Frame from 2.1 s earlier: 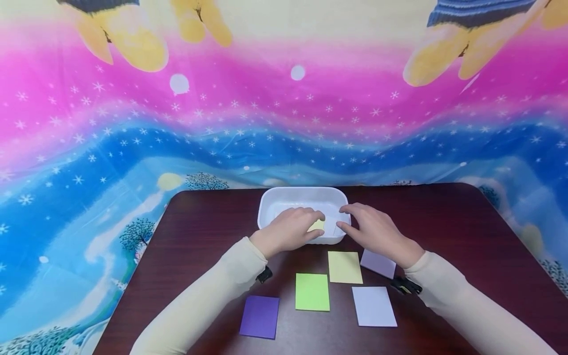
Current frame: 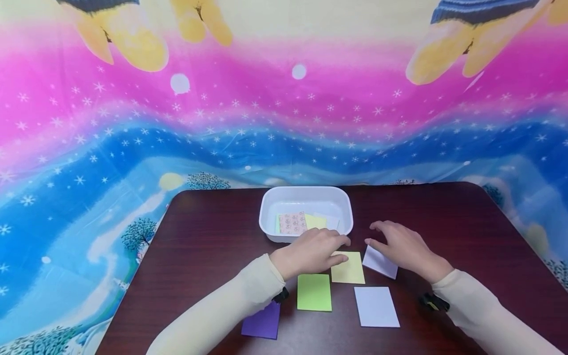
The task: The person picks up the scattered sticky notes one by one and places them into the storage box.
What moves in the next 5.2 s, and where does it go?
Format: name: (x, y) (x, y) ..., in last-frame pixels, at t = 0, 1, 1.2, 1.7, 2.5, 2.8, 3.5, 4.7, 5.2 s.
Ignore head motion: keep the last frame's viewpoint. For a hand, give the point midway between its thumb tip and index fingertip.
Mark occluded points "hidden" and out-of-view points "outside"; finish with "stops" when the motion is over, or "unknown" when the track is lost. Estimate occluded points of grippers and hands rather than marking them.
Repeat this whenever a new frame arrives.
pale lavender sticky note pad: (381, 259) (381, 259) (381, 259) (381, 259) (381, 257) (382, 258) (383, 253) (384, 247) (383, 244)
left hand: (352, 253) (357, 268) (355, 270) (354, 273) (353, 273) (353, 271) (354, 268) (358, 257) (357, 252)
right hand: (373, 235) (379, 253) (380, 255) (381, 255) (382, 247) (382, 245) (384, 239) (384, 234) (384, 232)

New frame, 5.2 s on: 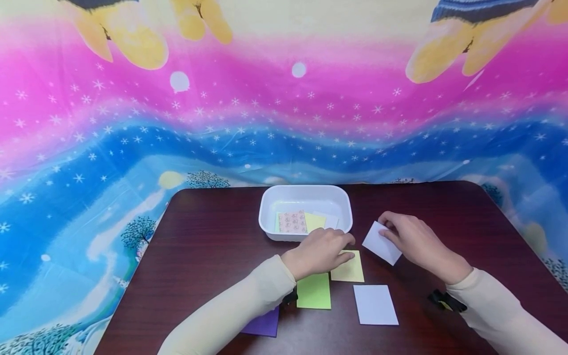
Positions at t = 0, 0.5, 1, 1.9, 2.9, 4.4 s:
pale lavender sticky note pad: (382, 243) (382, 239) (381, 236) (376, 232) (366, 230) (350, 221)
left hand: (356, 250) (357, 247) (356, 242) (349, 235) (335, 231) (321, 221)
right hand: (383, 230) (382, 228) (381, 224) (376, 221) (366, 220) (351, 210)

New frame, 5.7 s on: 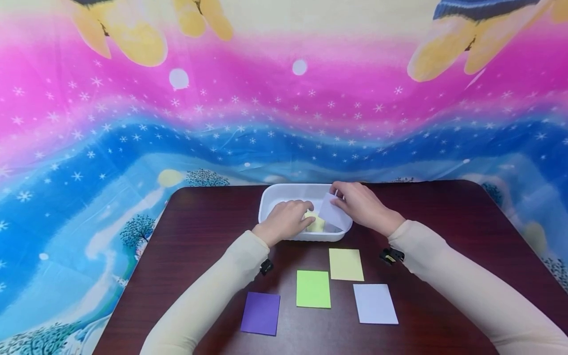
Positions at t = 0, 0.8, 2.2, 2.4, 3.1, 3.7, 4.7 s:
pale lavender sticky note pad: (335, 211) (329, 210) (324, 211) stops
left hand: (316, 215) (313, 210) (314, 211) (313, 211) (313, 209) (310, 209) (305, 209)
right hand: (334, 199) (328, 198) (323, 200) (323, 201) (320, 199) (318, 199) (315, 203)

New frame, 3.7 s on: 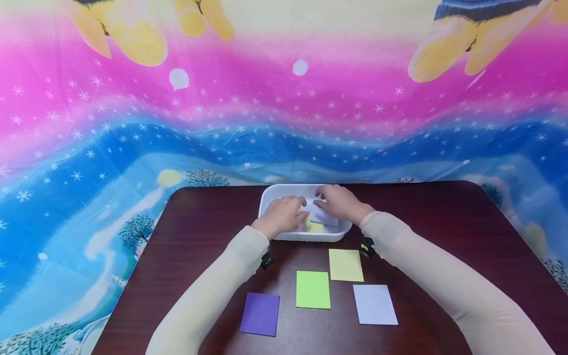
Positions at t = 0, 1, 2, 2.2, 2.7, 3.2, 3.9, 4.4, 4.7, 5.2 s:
left hand: (310, 209) (305, 210) (304, 212) (302, 213) (300, 215) (299, 217) (295, 223) (292, 225) (290, 227) (286, 231)
right hand: (318, 200) (315, 203) (315, 209) (315, 211) (315, 216) (313, 222) (313, 228) (311, 231) (308, 235) (306, 242)

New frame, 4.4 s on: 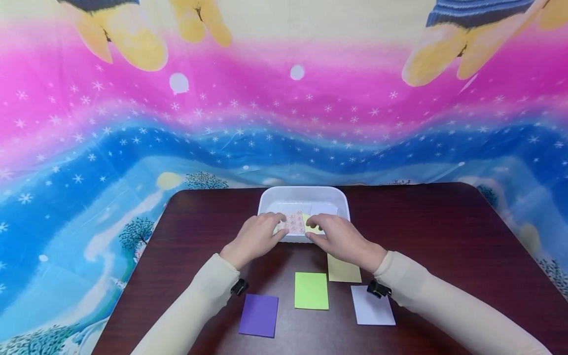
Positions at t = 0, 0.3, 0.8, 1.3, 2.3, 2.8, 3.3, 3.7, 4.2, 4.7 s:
left hand: (290, 226) (288, 228) (284, 233) (282, 235) (274, 247) (271, 258) (272, 265) (271, 272) (269, 284) (268, 306)
right hand: (309, 232) (306, 236) (304, 243) (302, 248) (298, 255) (298, 259) (295, 266) (293, 271) (293, 276) (292, 276)

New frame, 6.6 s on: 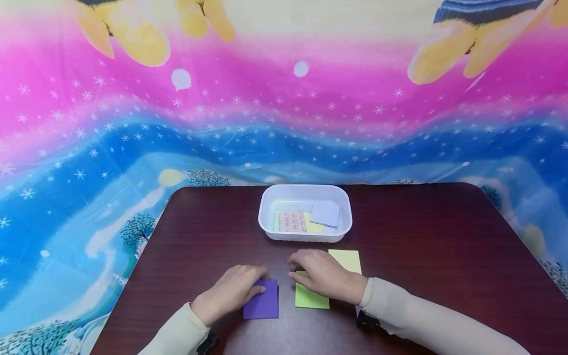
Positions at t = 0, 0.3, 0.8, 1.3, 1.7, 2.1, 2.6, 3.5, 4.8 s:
dark purple sticky note pad: (261, 299) (262, 294) (264, 286) (263, 278) (260, 271) (261, 265) (261, 258) (263, 240) (268, 220)
left hand: (268, 289) (268, 284) (268, 278) (267, 271) (264, 265) (265, 260) (265, 253) (265, 235) (269, 216)
right hand: (291, 272) (290, 269) (290, 267) (290, 264) (290, 262) (290, 259) (290, 255) (291, 248) (295, 234)

